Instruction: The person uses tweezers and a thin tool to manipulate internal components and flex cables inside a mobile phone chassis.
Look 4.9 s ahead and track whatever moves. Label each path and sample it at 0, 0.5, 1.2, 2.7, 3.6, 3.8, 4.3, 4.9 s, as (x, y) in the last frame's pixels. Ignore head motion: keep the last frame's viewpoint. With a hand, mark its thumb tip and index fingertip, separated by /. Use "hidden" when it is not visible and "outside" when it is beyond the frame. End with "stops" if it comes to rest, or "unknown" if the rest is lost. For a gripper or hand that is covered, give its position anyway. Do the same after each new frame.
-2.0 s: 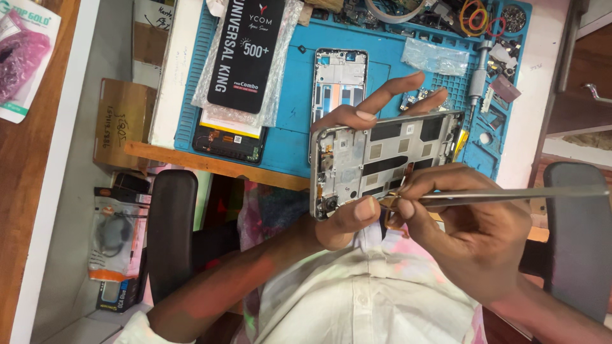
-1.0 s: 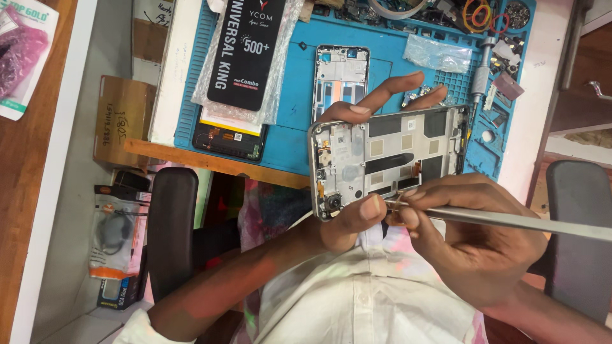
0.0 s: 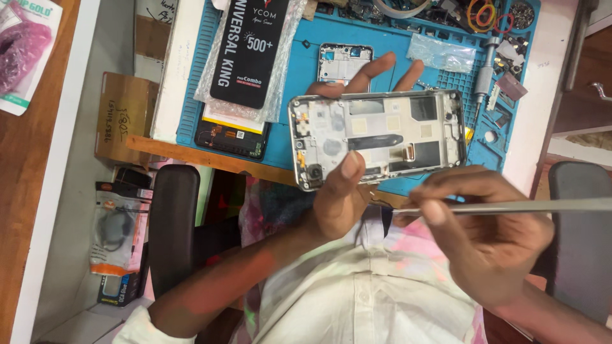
open silver phone chassis: (378, 139) (380, 144) (375, 148) (437, 103) (426, 92) (428, 91) (414, 98) (415, 101)
metal tweezers: (507, 207) (502, 201) (498, 192) (503, 140) (490, 138) (489, 132) (487, 137) (481, 135)
left hand: (359, 160)/(347, 91) (379, 178)/(352, 99) (392, 198)/(353, 108) (412, 137)/(390, 42) (404, 133)/(407, 126) (406, 134)/(410, 129) (432, 168)/(408, 156) (420, 155)/(413, 148)
right hand: (430, 199)/(436, 190) (427, 190)/(435, 176) (420, 188)/(428, 175) (452, 152)/(450, 150) (446, 147)/(444, 143) (445, 147)/(444, 143) (442, 152)/(443, 143) (440, 157)/(438, 150)

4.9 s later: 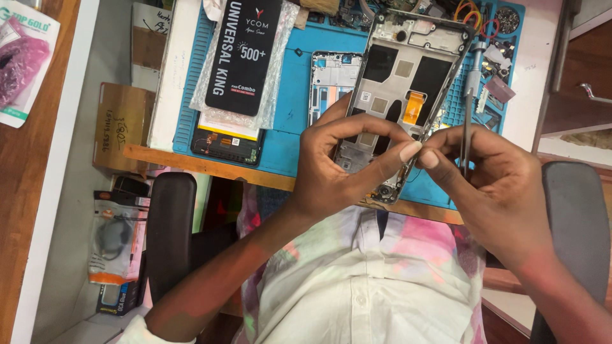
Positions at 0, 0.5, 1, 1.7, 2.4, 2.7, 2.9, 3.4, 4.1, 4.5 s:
metal tweezers: (467, 137) (460, 137) (461, 142) (469, 144) (465, 142) (460, 149) (465, 150) (467, 147) (462, 150) (461, 149)
left hand: (408, 157)/(401, 150) (405, 156)/(398, 150) (404, 166)/(393, 157) (403, 164)/(397, 155) (402, 154)/(398, 151) (396, 151)/(394, 150) (396, 154)/(394, 151) (401, 156)/(397, 150) (404, 160)/(391, 158) (400, 158)/(397, 145)
right hand: (428, 158)/(427, 151) (427, 162)/(426, 155) (428, 166)/(431, 157) (432, 166)/(434, 156) (431, 168)/(433, 154) (429, 170)/(428, 156) (430, 169)/(431, 160) (430, 171)/(432, 160) (427, 168)/(430, 159) (426, 167)/(431, 157)

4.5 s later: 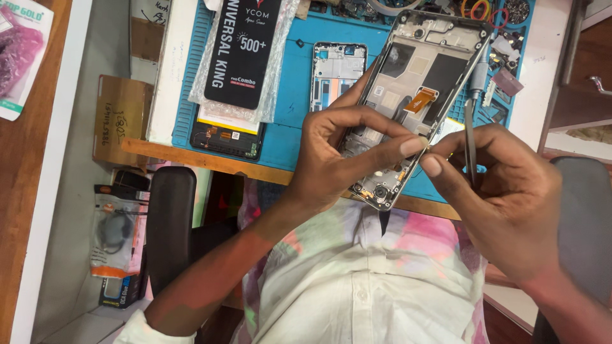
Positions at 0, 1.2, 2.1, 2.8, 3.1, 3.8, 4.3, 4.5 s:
open silver phone chassis: (413, 107) (410, 105) (414, 103) (403, 94) stops
metal tweezers: (471, 146) (471, 136) (470, 138) (469, 140) (467, 132) (481, 122) (473, 130) (455, 147)
left hand: (406, 155)/(404, 142) (407, 151)/(405, 146) (413, 153)/(411, 141) (403, 137)/(403, 119) (405, 140)/(405, 122) (411, 151)/(405, 124) (408, 149)/(404, 120) (407, 146)/(404, 118)
right hand: (434, 165)/(439, 155) (438, 166)/(441, 154) (443, 156)/(440, 147) (454, 140)/(442, 135) (437, 146)/(438, 149) (454, 132)/(452, 138) (462, 128)/(449, 125) (428, 152)/(426, 144)

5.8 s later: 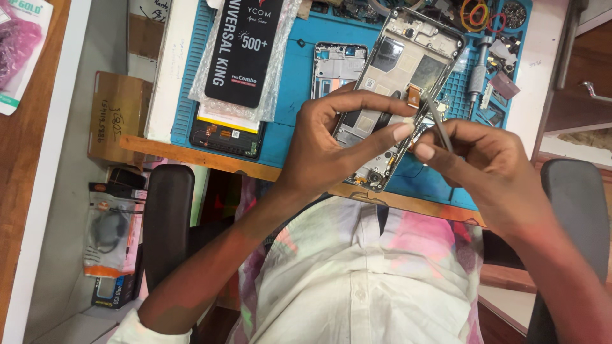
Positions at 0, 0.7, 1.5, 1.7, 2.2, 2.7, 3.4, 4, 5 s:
left hand: (403, 134)/(406, 114) (404, 142)/(403, 117) (405, 140)/(400, 119) (405, 140)/(402, 119) (407, 144)/(402, 122) (406, 137)/(404, 115) (409, 142)/(406, 121) (409, 149)/(405, 112) (408, 143)/(402, 114)

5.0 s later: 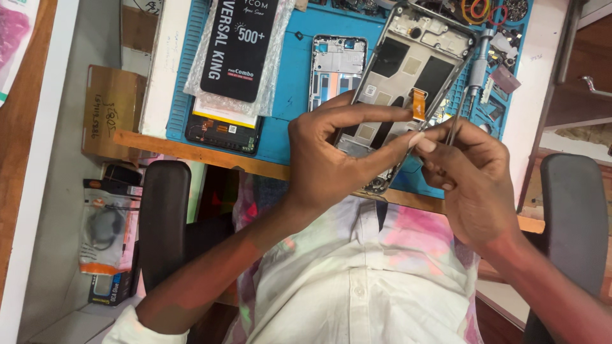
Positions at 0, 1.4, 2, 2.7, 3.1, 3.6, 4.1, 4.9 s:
open silver phone chassis: (402, 97) (403, 97) (403, 101) (401, 98) (402, 99) (397, 97) (376, 82) (394, 97)
metal tweezers: (452, 130) (450, 124) (449, 124) (458, 119) (454, 121) (462, 126) (500, 85) (529, 71)
left hand: (412, 140)/(406, 110) (413, 139)/(406, 110) (412, 138)/(406, 116) (408, 133)/(405, 113) (407, 131)/(405, 111) (405, 130)/(404, 110) (384, 100)/(390, 86) (390, 112)/(366, 75)
right hand: (430, 146)/(426, 144) (428, 135)/(418, 144) (426, 141)/(421, 146) (440, 131)/(426, 137) (428, 137)/(424, 142) (434, 134)/(432, 142) (479, 99)/(468, 101) (520, 65)/(489, 75)

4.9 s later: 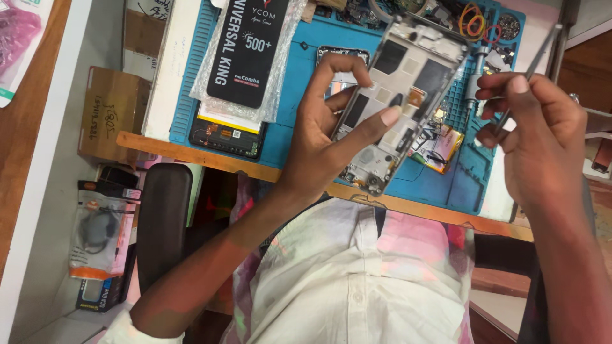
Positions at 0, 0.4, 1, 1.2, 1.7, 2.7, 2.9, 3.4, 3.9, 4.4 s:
open silver phone chassis: (398, 105) (420, 124) (409, 106) (408, 108) (411, 122) (400, 111) (398, 133) (393, 147) (380, 136) (380, 134)
metal tweezers: (524, 84) (540, 103) (516, 113) (518, 111) (522, 119) (519, 124) (513, 136) (495, 182) (492, 156) (492, 125)
left hand: (394, 119)/(371, 83) (395, 134)/(404, 80) (401, 151)/(379, 55) (395, 146)/(380, 52) (398, 146)/(399, 68) (382, 130)/(389, 70) (368, 122)/(405, 102) (346, 136)/(383, 121) (331, 123)/(378, 105) (349, 102)/(392, 110)
right hand: (516, 78)/(486, 86) (566, 103)/(525, 105) (512, 123)/(513, 85) (494, 131)/(513, 80) (488, 143)/(529, 79) (484, 127)/(523, 93) (475, 141)/(516, 99) (437, 200)/(463, 153) (435, 175)/(489, 92) (429, 189)/(461, 127)

